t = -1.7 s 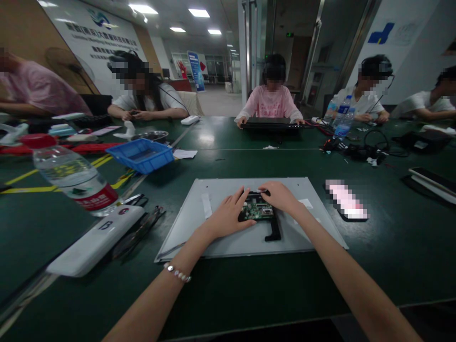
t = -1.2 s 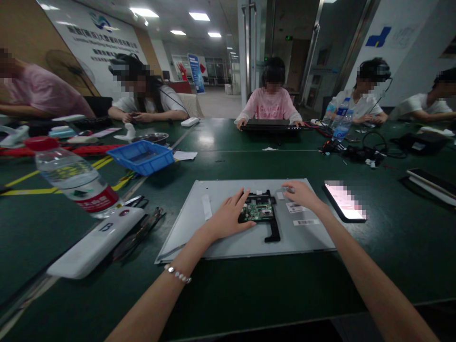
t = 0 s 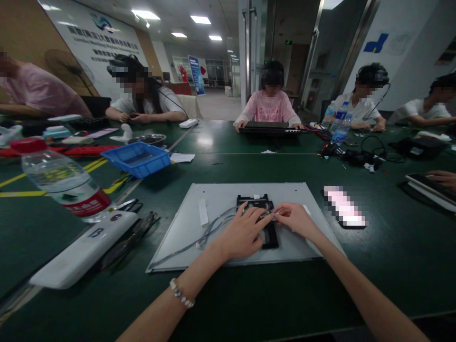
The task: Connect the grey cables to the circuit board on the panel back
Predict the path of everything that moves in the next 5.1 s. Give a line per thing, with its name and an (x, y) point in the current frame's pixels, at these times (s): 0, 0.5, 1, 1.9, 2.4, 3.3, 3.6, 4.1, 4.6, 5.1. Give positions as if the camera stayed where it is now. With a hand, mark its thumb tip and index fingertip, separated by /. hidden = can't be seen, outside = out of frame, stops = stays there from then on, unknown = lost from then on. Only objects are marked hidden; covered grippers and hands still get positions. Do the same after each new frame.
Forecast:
long white tape strip: (203, 212) (203, 212) (203, 212) (203, 212) (203, 212) (206, 216) (215, 231) (216, 233) (217, 234) (222, 230)
small white tape piece: (274, 217) (271, 214) (271, 215) (274, 219) (275, 221) (275, 221) (275, 221) (275, 221) (277, 220) (290, 213)
left hand: (261, 236)/(276, 217) (258, 232)/(274, 219) (258, 232)/(273, 220) (256, 232)/(274, 218) (203, 199)/(206, 189) (204, 203)/(209, 202) (216, 217)/(219, 215) (219, 235)/(215, 225) (223, 228)/(218, 218) (226, 242)/(227, 237)
right hand: (275, 217)/(273, 215) (274, 217)/(272, 219) (275, 218)/(273, 219) (285, 210)/(273, 206) (287, 213)/(274, 207) (286, 209)/(276, 207) (287, 211)/(277, 208) (285, 212)/(277, 208) (279, 224)/(274, 214) (295, 212)/(292, 210)

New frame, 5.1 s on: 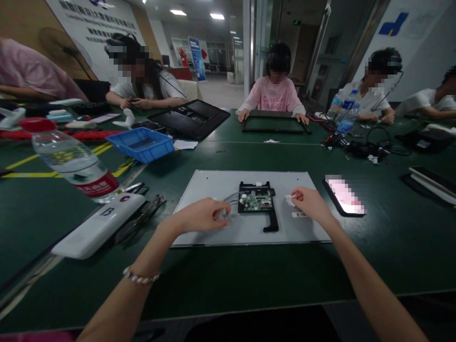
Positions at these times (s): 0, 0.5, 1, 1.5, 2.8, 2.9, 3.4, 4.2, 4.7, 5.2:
long white tape strip: (224, 213) (214, 189) (212, 190) hidden (211, 193) stops
small white tape piece: (290, 199) (297, 199) (305, 199) (305, 199) (305, 199) (305, 199) (305, 199) (292, 200) (279, 205) (275, 203)
small white tape piece: (259, 183) (259, 183) (260, 184) (280, 180) (251, 179) (251, 179) (250, 181) stops
left hand: (228, 224)/(228, 219) (215, 202)/(213, 205) (217, 202)/(212, 207) (216, 199)/(216, 199) (253, 212)/(246, 180) (253, 213)/(246, 181) (252, 213)/(246, 179) (267, 220)/(273, 202) (272, 221)/(277, 203) (274, 220)/(277, 207)
right hand: (294, 199)/(292, 197) (272, 190)/(265, 182) (264, 183)/(259, 183) (288, 183)/(280, 180) (255, 181)/(252, 182) (252, 182)/(249, 183) (256, 182)/(252, 179) (294, 199)/(292, 199) (279, 203)/(278, 203) (279, 205)/(278, 205)

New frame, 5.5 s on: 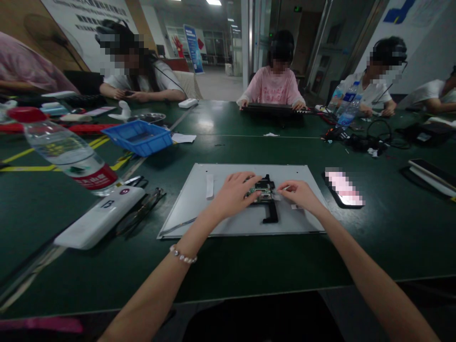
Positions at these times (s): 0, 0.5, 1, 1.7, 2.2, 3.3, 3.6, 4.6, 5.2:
long white tape strip: (209, 186) (210, 187) (211, 194) (216, 198) (215, 200) (217, 200) (215, 198) (204, 189) (204, 189)
small white tape piece: (276, 197) (276, 198) (276, 198) (276, 198) (276, 198) (276, 198) (276, 198) (303, 191) (303, 191)
small white tape piece: (247, 176) (247, 176) (247, 176) (247, 176) (247, 176) (247, 176) (247, 176) hidden (277, 176)
left hand: (258, 192)/(262, 179) (212, 185)/(214, 175) (209, 178)/(212, 177) (223, 203)/(220, 194) (215, 203)/(218, 196) (216, 193)/(218, 184) (214, 187)/(218, 187) (244, 208)/(252, 193) (242, 210)/(252, 193)
right hand: (281, 192)/(278, 192) (281, 192)/(277, 192) (280, 192)/(276, 192) (259, 203)/(248, 197) (216, 233)/(214, 219) (279, 197)/(275, 193) (278, 199)/(275, 197) (245, 181)/(245, 176) (290, 180)/(277, 176)

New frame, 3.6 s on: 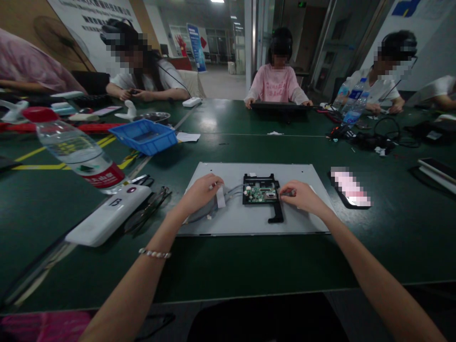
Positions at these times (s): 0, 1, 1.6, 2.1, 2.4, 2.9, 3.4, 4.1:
long white tape strip: (220, 197) (209, 187) stops
small white tape piece: (281, 197) (309, 190) stops
small white tape piece: (252, 175) hidden (282, 175) (283, 175) (283, 175) (284, 174) hidden hidden
left hand: (219, 185)/(223, 186) (249, 207)/(257, 192) (247, 209)/(257, 191) (249, 199)/(242, 166) (256, 204)/(250, 169) stops
right hand: (283, 198)/(280, 196) (249, 179)/(249, 175) (295, 178)/(282, 175) (295, 178)/(288, 174) (289, 180)/(284, 174) (287, 174)/(282, 175) (257, 177)/(255, 179) (260, 176)/(256, 173)

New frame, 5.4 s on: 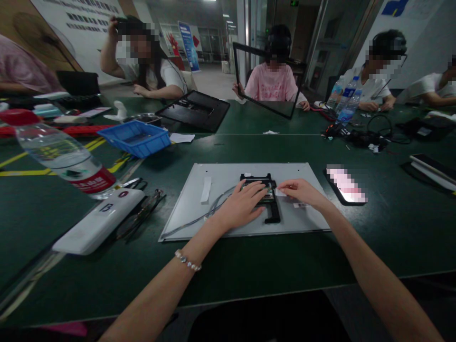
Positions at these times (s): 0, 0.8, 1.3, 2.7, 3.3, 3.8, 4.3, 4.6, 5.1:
long white tape strip: (206, 188) (206, 188) (207, 191) (216, 201) (221, 201) (220, 201) (223, 202) (225, 203) (227, 204)
left hand: (265, 209)/(271, 193) (271, 207)/(278, 193) (209, 181)/(211, 173) (216, 191)/(221, 187) (214, 194)/(215, 194) (217, 194)/(218, 194) (225, 198)/(225, 196) (223, 205)/(224, 196) (226, 205)/(224, 193)
right hand: (282, 191)/(276, 192) (280, 192)/(276, 191) (282, 188)/(277, 188) (280, 189)/(272, 190) (273, 192)/(264, 191) (230, 209)/(226, 210) (231, 210)/(228, 211) (228, 222)/(228, 219) (226, 253)/(226, 229)

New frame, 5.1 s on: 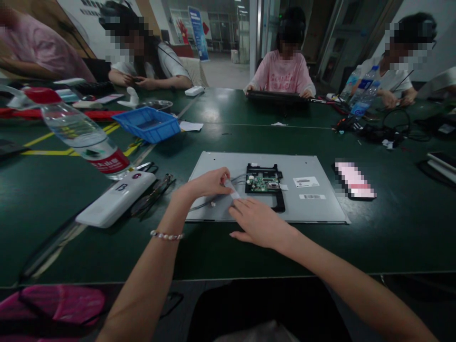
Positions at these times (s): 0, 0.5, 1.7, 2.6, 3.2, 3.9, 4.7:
long white tape strip: (232, 190) (217, 177) stops
small white tape piece: (284, 187) hidden (306, 178) (312, 180) hidden hidden hidden
small white tape piece: (254, 164) (254, 164) (254, 164) (270, 164) (281, 163) (283, 163) hidden
left hand: (231, 191)/(229, 180) (230, 178)/(228, 168) (239, 170)/(240, 160) (259, 189)/(265, 180) (259, 188)/(266, 179) (250, 190)/(252, 158) (255, 195)/(254, 164)
right hand: (230, 234)/(230, 213) (281, 192)/(272, 186) (303, 181)/(301, 178) (255, 166)/(253, 167) (286, 166)/(281, 165) (283, 166)/(281, 162) (284, 161)/(280, 161)

